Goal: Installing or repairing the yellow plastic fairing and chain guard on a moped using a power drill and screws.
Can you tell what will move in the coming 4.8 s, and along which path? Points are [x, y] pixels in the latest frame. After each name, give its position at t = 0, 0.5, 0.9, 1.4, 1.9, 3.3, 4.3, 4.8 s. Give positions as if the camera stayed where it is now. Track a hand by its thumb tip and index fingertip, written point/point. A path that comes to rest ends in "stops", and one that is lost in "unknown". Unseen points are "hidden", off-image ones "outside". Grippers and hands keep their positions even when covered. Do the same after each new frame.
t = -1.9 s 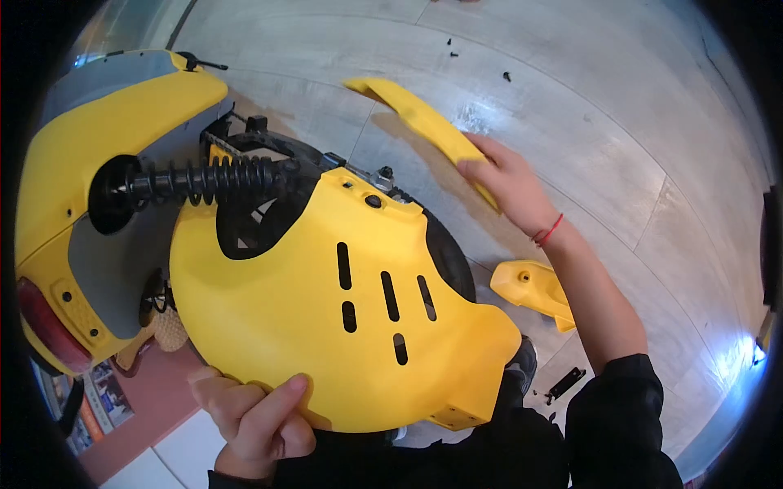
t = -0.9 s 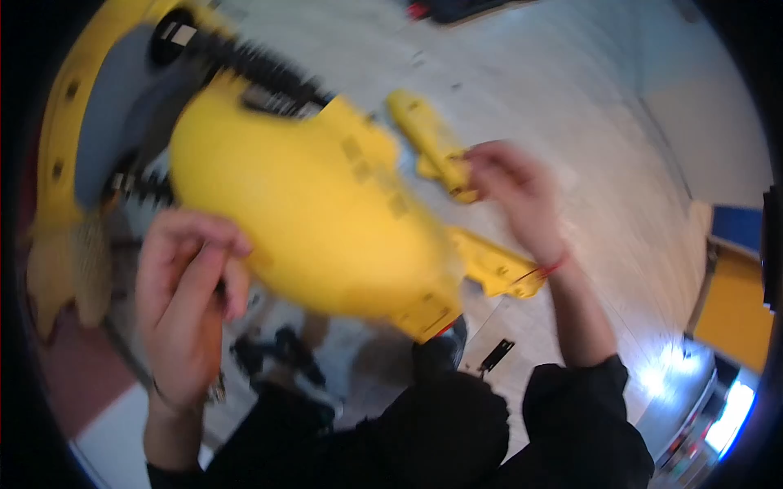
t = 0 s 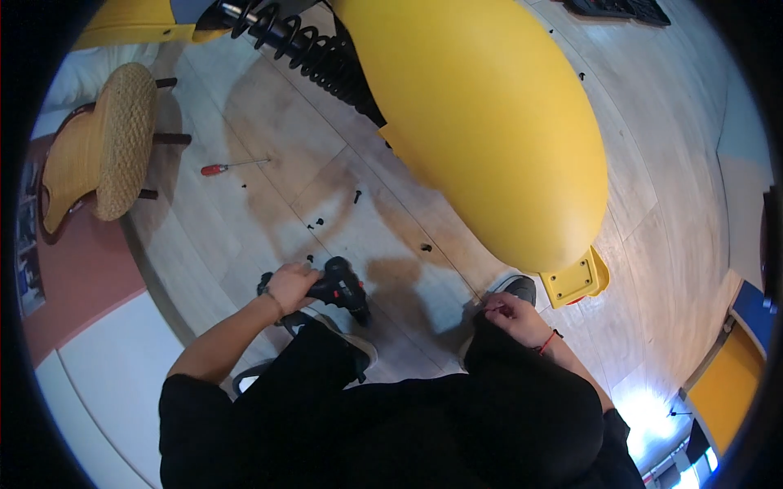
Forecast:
black cordless power drill: [323, 289] [254, 275] [272, 303] [673, 270] [709, 179] [628, 97] [634, 92] [642, 88]
left hand: [310, 302]/[312, 279] [275, 326]/[274, 302] [298, 383]/[300, 353] [623, 415]/[658, 385] [539, 92]/[526, 101] [516, 71]/[500, 75] [527, 84]/[498, 83] [528, 81]/[506, 81]
right hand: [491, 314]/[485, 305] [554, 366]/[536, 361] [602, 206]/[564, 176] [685, 343]/[603, 243] [712, 169]/[686, 158] [636, 126]/[617, 120] [651, 113]/[622, 118] [653, 108]/[640, 117]

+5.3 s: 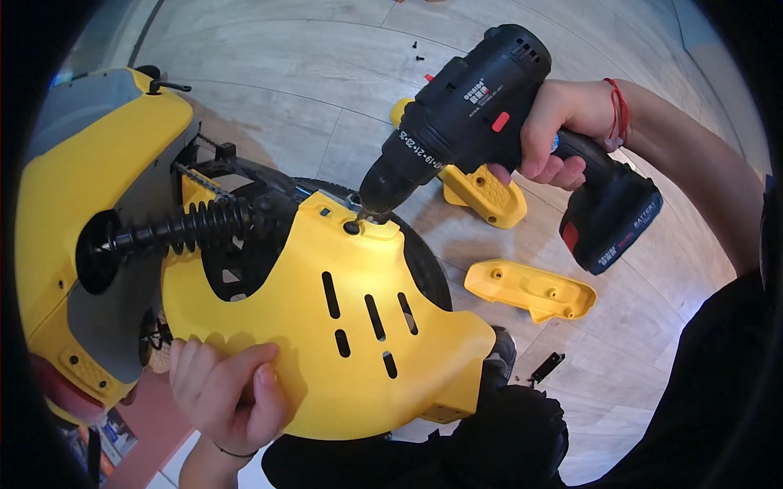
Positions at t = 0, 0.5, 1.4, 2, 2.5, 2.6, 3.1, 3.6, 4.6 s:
black cordless power drill: [504, 132] [518, 153] [587, 217] [585, 202] stops
black wide-head screw: [351, 227] [351, 227] hidden hidden [348, 222] [353, 211] [331, 201] [327, 213] hidden
left hand: [261, 370]/[260, 353] [292, 337]/[274, 316] [343, 224]/[332, 207] [304, 220]/[292, 215] [314, 281]/[288, 204] [313, 288]/[285, 208] [305, 319]/[284, 217] [311, 323]/[287, 214] [307, 313]/[288, 207]
right hand: [535, 172]/[514, 180] [539, 193]/[511, 198] [591, 233]/[602, 199] [345, 222]/[354, 207] [358, 225]/[348, 213] [362, 216]/[349, 205] [342, 213]/[333, 202] [340, 221]/[329, 214] [328, 220]/[338, 209]

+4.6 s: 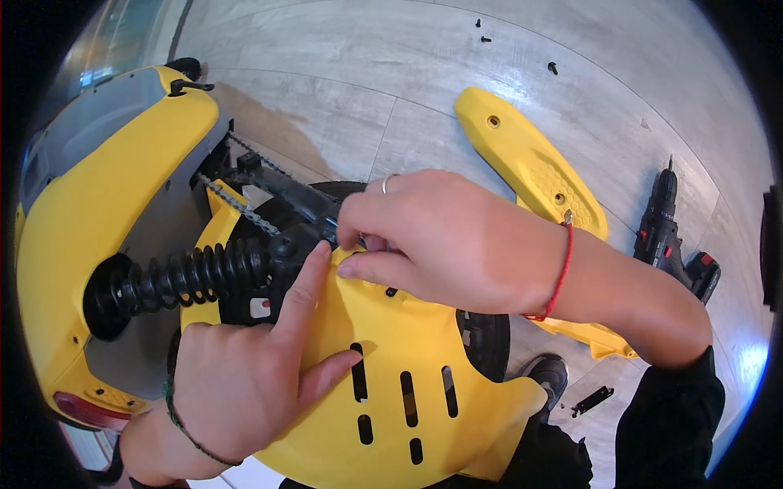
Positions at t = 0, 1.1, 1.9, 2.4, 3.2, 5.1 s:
left hand: [336, 369]/[312, 250] [275, 406]/[264, 378] [272, 391]/[258, 367] [262, 390]/[266, 355] [261, 390]/[267, 353] unknown
right hand: [364, 267]/[378, 249] [347, 250]/[384, 227] [338, 247]/[396, 230] [352, 250]/[386, 227] [345, 245]/[397, 240] [334, 259]/[382, 234]

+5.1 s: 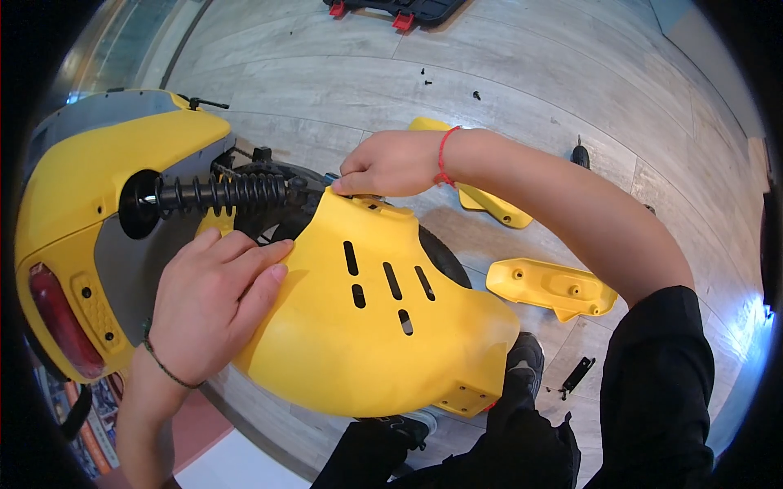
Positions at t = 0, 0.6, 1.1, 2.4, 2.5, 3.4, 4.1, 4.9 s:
black cordless power drill: [580, 156] [580, 156] [580, 156] [580, 156] [580, 156] [580, 156] [597, 199] [487, 118]
right hand: [334, 193]/[364, 194] [337, 185]/[364, 190] [333, 187]/[363, 193] [345, 178]/[369, 184] [350, 180]/[373, 185] [391, 182]/[392, 183] [599, 224]/[604, 194] [506, 157]/[502, 155]

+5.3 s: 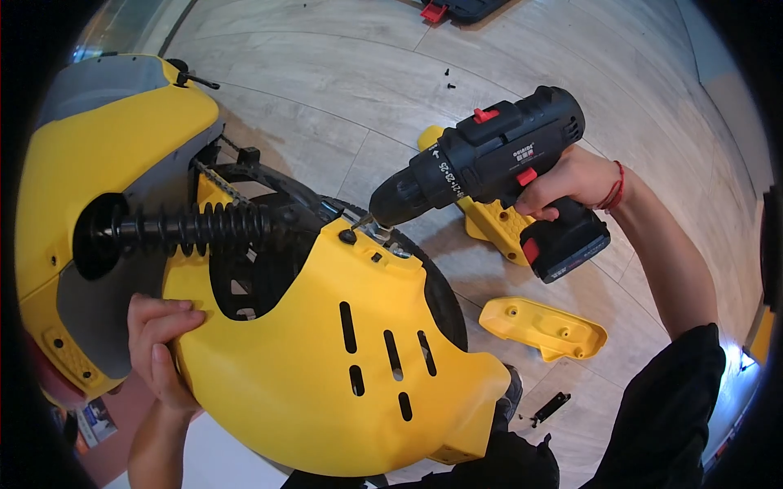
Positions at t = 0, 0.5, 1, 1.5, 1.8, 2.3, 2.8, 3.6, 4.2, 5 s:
yellow plastic chain guard cover: [489, 218] [489, 218] [489, 218] [489, 218] [489, 218] [489, 218] [489, 218] [489, 218] [477, 186] [280, 91]
black cordless power drill: [511, 166] [507, 156] [492, 124] [483, 116] [480, 122] [485, 121] [598, 98] [606, 262] stops
left hand: [203, 352]/[175, 329] [173, 354]/[182, 318] [190, 360]/[187, 329] [167, 360]/[193, 334] [164, 359]/[190, 335] [164, 355]/[185, 323] [182, 351]/[172, 316] [187, 347]/[163, 325] [180, 364]/[191, 321] [231, 356]/[245, 325]
right hand: [524, 210]/[508, 203] [524, 195]/[526, 194] [520, 163]/[491, 165] [525, 161]/[505, 168] [519, 163]/[500, 166] [517, 157]/[480, 157] [594, 124]/[593, 106] [606, 282]/[620, 248] [495, 245]/[514, 192] [413, 280]/[427, 189]

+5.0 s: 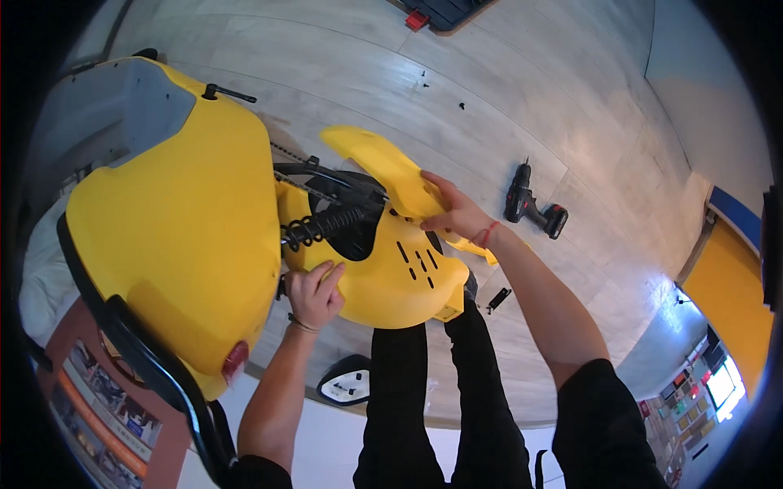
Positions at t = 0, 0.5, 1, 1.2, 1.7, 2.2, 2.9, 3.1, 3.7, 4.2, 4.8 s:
yellow plastic chain guard cover: [387, 169] [336, 173] [347, 171] [349, 163] [351, 159] [359, 155] [360, 179] [362, 180] [364, 185] [363, 185] [357, 186]
left hand: [330, 286]/[338, 266] [341, 287]/[347, 270] [360, 283]/[367, 269] [381, 207]/[391, 202] [385, 172]/[390, 169] [390, 175]/[392, 172] [382, 233]/[403, 201] [382, 233]/[402, 199] [378, 233]/[405, 194] [378, 232]/[406, 193] [377, 234]/[400, 195]
right hand: [422, 227]/[420, 176] [396, 224]/[384, 180] [390, 238]/[376, 190] [385, 240]/[374, 197] [391, 214]/[387, 196] [391, 185]/[390, 173] [420, 215]/[419, 208] [423, 217]/[421, 210] [424, 221]/[424, 218] [421, 218]/[421, 217] [418, 216]/[418, 212]

